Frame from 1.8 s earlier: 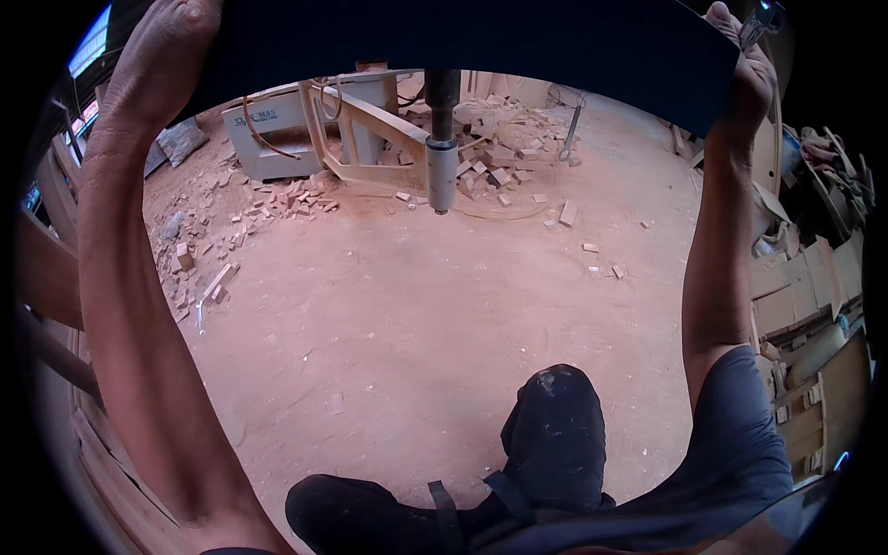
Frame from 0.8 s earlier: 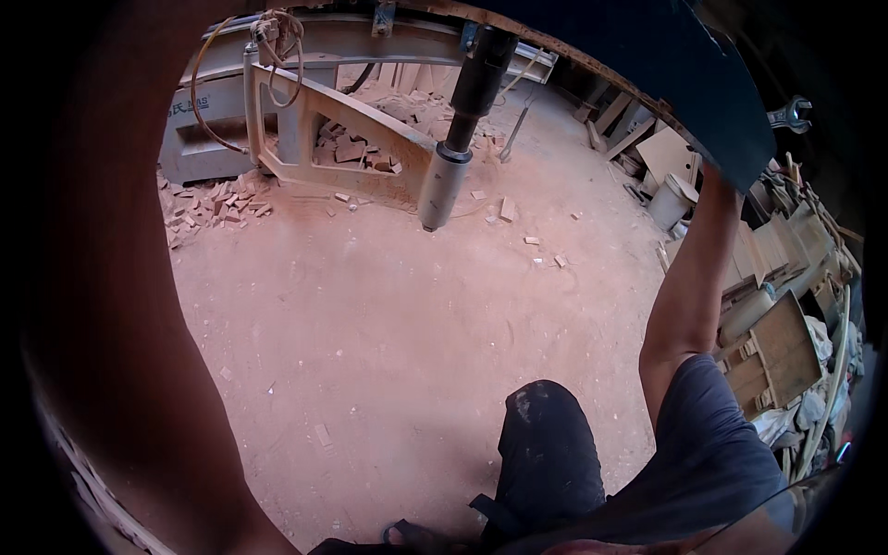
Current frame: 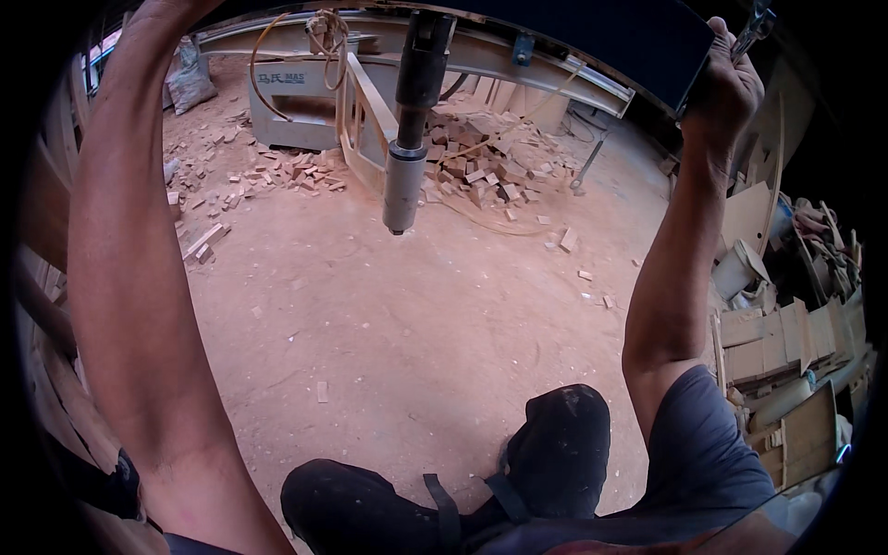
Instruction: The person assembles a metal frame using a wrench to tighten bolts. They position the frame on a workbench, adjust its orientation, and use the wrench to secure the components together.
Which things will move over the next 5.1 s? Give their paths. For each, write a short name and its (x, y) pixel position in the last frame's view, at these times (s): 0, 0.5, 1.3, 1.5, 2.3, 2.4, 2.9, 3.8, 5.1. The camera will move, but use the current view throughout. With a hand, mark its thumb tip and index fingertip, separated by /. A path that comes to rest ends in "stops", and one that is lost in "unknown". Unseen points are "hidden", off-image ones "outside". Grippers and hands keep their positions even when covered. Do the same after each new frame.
silver open-end wrench: (749, 35) (752, 54) (749, 67) (741, 59) (732, 40) (714, 38) (727, 51) (668, 162) (642, 137)
blue metal frame: (541, 19) outside outside outside outside outside (457, 0) outside outside
left hand: outside outside (145, 173)/(159, 147) (114, 195)/(124, 170) (73, 235)/(77, 211) (74, 229)/(78, 205) (147, 182)/(153, 161) (174, 143)/(182, 123) unknown
right hand: (716, 28)/(694, 30) (718, 41)/(695, 42) (711, 42)/(688, 59) (713, 37)/(689, 59) (705, 27)/(683, 38) (698, 15)/(673, 29) (717, 21)/(692, 38) (691, 137)/(694, 106) (670, 113)/(665, 89)

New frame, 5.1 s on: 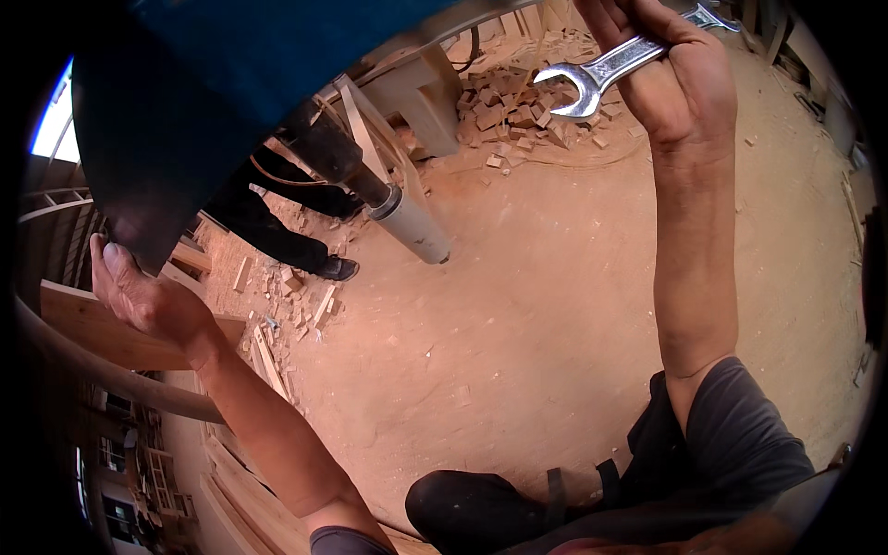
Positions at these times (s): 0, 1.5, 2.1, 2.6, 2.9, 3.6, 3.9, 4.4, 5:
silver open-end wrench: (631, 55) (659, 52) (666, 56) (686, 72) (683, 71) (680, 72) (691, 65) (693, 56) (689, 55)
blue metal frame: (257, 62) (234, 58) (248, 54) (265, 48) (255, 40) (270, 49) (266, 47) (261, 49) (229, 54)
left hand: (112, 249)/(102, 230) (81, 206)/(111, 171) (88, 207)/(113, 171) (87, 213)/(117, 182) (93, 221)/(119, 191) (88, 210)/(118, 177) (93, 212)/(123, 173) (90, 213)/(120, 173) (86, 208)/(113, 173)
right hand: outside outside outside (689, 37)/(687, 25) (686, 39)/(685, 25) (683, 35)/(681, 22) (693, 26)/(689, 10) (688, 15)/outside outside

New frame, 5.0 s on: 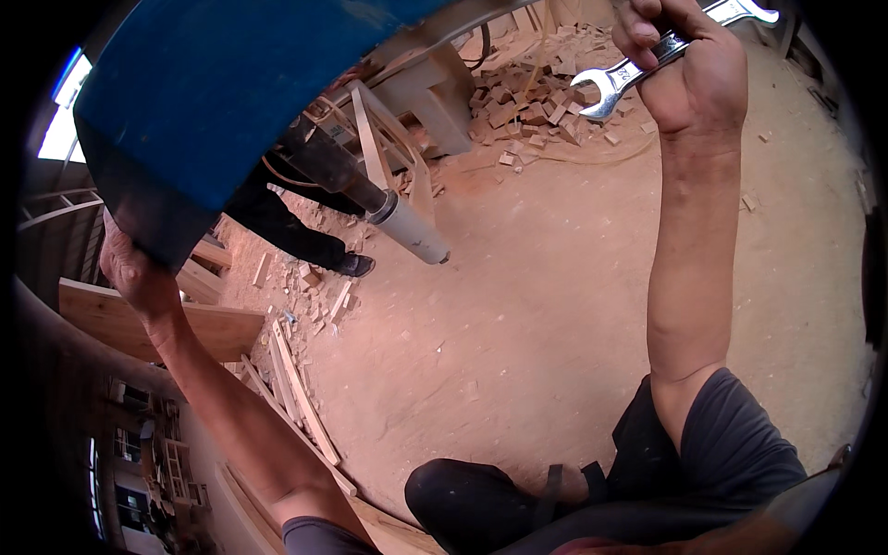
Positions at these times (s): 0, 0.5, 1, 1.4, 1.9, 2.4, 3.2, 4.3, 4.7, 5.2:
silver open-end wrench: (669, 49) (639, 47) (619, 57) (620, 56) (635, 48) (613, 59) (610, 61) (605, 54) (611, 83) (646, 50)
blue metal frame: (229, 76) (202, 83) (194, 82) (202, 81) (199, 67) (194, 74) (194, 75) (211, 81) (221, 82) (168, 73)
left hand: (108, 221)/(131, 187) (105, 217)/(128, 185) (104, 222)/(131, 194) (113, 214)/(138, 186) (106, 214)/(131, 183) (108, 209)/(130, 181) (106, 213)/(125, 183) (107, 218)/(130, 188) (107, 214)/(125, 183) (112, 227)/(112, 205)
right hand: outside outside outside outside outside outside outside outside (596, 7)/outside outside

